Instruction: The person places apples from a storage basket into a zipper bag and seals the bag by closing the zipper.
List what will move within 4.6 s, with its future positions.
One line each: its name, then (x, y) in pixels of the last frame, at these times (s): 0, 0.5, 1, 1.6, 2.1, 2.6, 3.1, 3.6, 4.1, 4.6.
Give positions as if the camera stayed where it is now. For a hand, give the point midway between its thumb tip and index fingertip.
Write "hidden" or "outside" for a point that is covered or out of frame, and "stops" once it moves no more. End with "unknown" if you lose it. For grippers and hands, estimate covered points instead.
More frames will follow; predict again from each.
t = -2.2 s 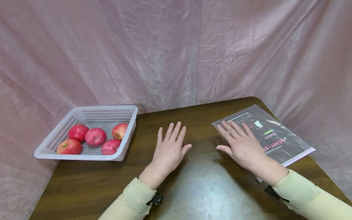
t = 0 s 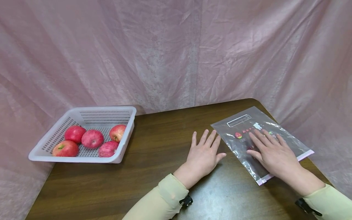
clear zipper bag: (257, 139) (257, 139) (257, 139) (260, 141) (257, 141) (249, 141) (239, 140) (233, 141) (226, 142) (214, 142)
left hand: (220, 145) (228, 150) (238, 156) (244, 163) (239, 162) (228, 158) (217, 155) (219, 159) (212, 155) (199, 156)
right hand: (246, 142) (251, 146) (253, 148) (254, 152) (250, 154) (242, 156) (232, 157) (236, 152) (237, 156) (226, 157)

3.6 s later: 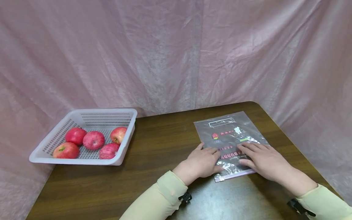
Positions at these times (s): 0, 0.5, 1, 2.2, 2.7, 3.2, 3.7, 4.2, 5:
clear zipper bag: (233, 143) (226, 143) (214, 144) (201, 143) (203, 144) (204, 143) stops
left hand: (219, 160) (212, 157) (199, 158) (184, 156) (183, 159) (181, 155) stops
right hand: (235, 154) (237, 158) (226, 159) (211, 161) (212, 164) (208, 161) (206, 160) (199, 166) (201, 163)

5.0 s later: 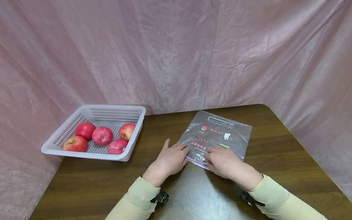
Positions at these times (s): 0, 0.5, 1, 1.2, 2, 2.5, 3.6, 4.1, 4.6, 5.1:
clear zipper bag: (215, 143) (215, 142) (217, 141) (217, 140) (210, 142) (209, 143) (219, 150) (220, 149) (221, 149) (224, 150)
left hand: (188, 155) (189, 147) (188, 135) (186, 136) (183, 138) (182, 139) (183, 136) (185, 133) (185, 133) (171, 134)
right hand: (208, 164) (209, 159) (205, 155) (204, 152) (203, 141) (204, 136) (207, 141) (210, 141) stops

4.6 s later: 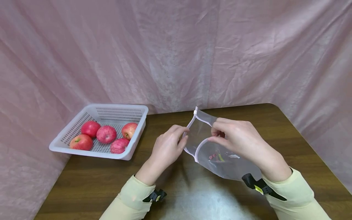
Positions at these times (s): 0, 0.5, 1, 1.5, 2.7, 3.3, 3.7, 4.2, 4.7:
clear zipper bag: (223, 150) (225, 151) (225, 151) (225, 152) (221, 154) (208, 158) (196, 162) (183, 166) (182, 166)
white plastic basket: (103, 131) (103, 131) (103, 131) (103, 131) (103, 132) (100, 132) (97, 131) (94, 131) (93, 131)
left hand: (186, 133) (172, 134) (155, 133) (140, 137) (138, 140) stops
right hand: (211, 140) (211, 140) (212, 140) (212, 140) (209, 141) (196, 145) (186, 148) (173, 151) (171, 151)

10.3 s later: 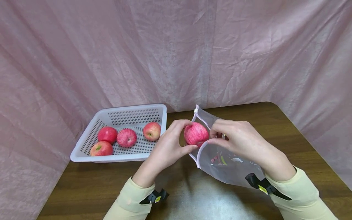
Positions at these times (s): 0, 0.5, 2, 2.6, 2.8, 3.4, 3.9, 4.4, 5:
pinkish-red apple: (196, 135) (196, 137) (197, 140) (197, 140) (198, 141) (202, 143) (207, 143) stops
left hand: (193, 135) (194, 138) (195, 142) (196, 142) (196, 143) (195, 144) (194, 143) (193, 141) (192, 137)
right hand: (209, 142) (208, 142) (209, 141) (209, 141) (209, 141) (209, 141) (210, 139) (211, 137) (212, 135)

